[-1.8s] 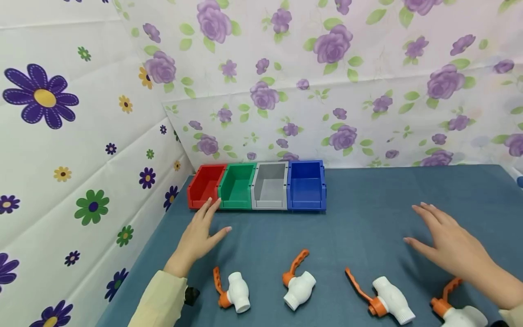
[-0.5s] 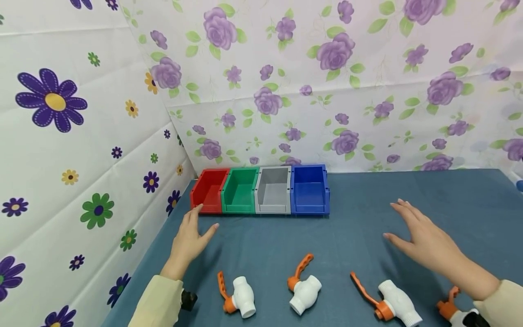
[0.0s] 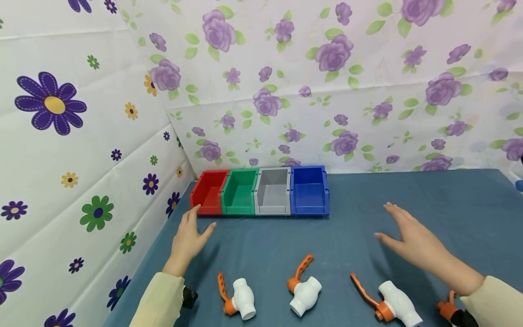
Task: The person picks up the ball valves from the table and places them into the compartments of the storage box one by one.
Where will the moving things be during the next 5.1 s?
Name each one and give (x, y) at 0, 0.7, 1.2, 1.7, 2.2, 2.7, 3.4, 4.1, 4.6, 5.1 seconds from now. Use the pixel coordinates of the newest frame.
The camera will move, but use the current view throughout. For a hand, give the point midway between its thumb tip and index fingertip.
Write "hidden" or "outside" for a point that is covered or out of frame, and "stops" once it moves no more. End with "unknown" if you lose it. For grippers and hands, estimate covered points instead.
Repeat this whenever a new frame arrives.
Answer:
left hand: (206, 212) (195, 211) (194, 206) (193, 206) (192, 204) (191, 203) (194, 201) (194, 201) (193, 201) (188, 203)
right hand: (371, 219) (364, 215) (359, 214) (355, 213) (349, 210) (342, 203) (337, 196) (329, 193) (325, 193) (324, 193)

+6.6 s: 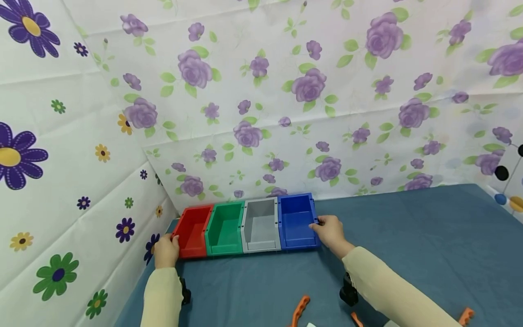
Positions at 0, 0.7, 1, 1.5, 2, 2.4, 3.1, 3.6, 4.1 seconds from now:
four-color compartment storage box: (246, 226) (246, 226) (248, 227) (252, 227) (259, 228) (263, 228) (270, 231) (278, 233) (284, 234)
left hand: (174, 234) (175, 236) (177, 237) (180, 237) (186, 239) (188, 239) (194, 242) (201, 244) (205, 244)
right hand: (309, 220) (311, 221) (314, 220) (318, 220) (326, 221) (330, 222) (339, 223) (348, 225) (355, 226)

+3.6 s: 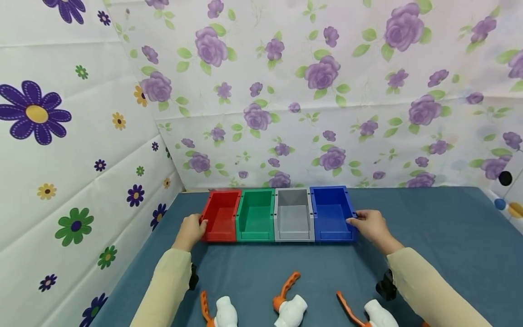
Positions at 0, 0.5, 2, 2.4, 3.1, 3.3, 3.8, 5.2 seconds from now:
four-color compartment storage box: (278, 215) (283, 216) (297, 219) (297, 218) (303, 220) (306, 221) (307, 222) (318, 229)
left hand: (204, 219) (209, 220) (220, 223) (220, 222) (225, 224) (227, 225) (228, 226) (235, 232)
right hand: (346, 215) (353, 216) (368, 221) (368, 221) (376, 223) (380, 224) (382, 225) (395, 232)

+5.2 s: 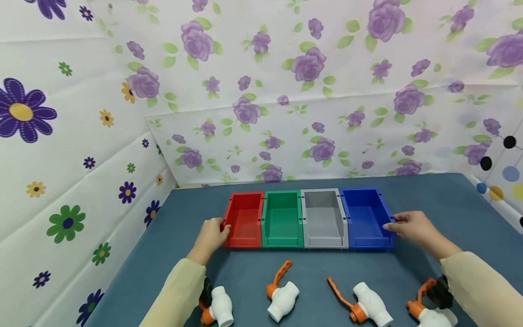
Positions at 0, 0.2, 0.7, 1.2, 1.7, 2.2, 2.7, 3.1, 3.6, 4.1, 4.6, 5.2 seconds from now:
left hand: (228, 225) (228, 225) (228, 226) (228, 226) (228, 227) (228, 227) (227, 226) (225, 224) (223, 225) (225, 230) (231, 243) (235, 262)

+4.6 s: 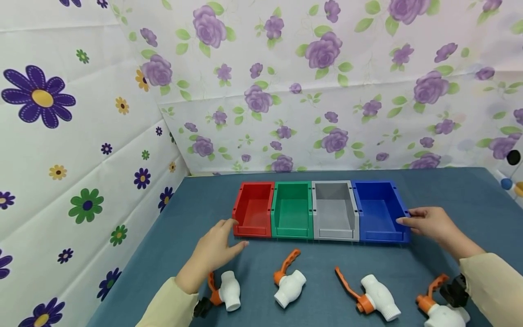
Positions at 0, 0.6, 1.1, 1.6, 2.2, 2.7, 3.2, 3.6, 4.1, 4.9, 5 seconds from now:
white ball valve with orange handle: (226, 291) (226, 291) (226, 291) (226, 291) (229, 291) (229, 292) (229, 292) (229, 292) (228, 292) (229, 277) (228, 274)
left hand: (241, 232) (244, 250) (246, 270) (238, 284) (235, 288) (234, 290) (233, 292) (233, 294) (232, 294) (234, 274) (234, 272)

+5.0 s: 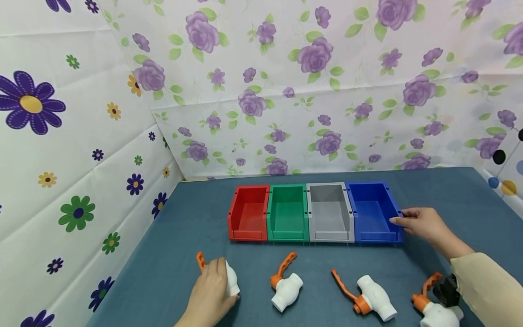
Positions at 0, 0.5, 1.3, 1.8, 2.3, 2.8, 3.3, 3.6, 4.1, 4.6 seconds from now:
white ball valve with orange handle: (225, 279) (225, 273) (229, 259) (235, 251) (238, 246) (243, 238) (245, 230) (246, 227) (245, 216) (242, 211)
left hand: (230, 277) (229, 272) (231, 256) (237, 249) (241, 243) (247, 237) (249, 229) (250, 225) (250, 215) (246, 208)

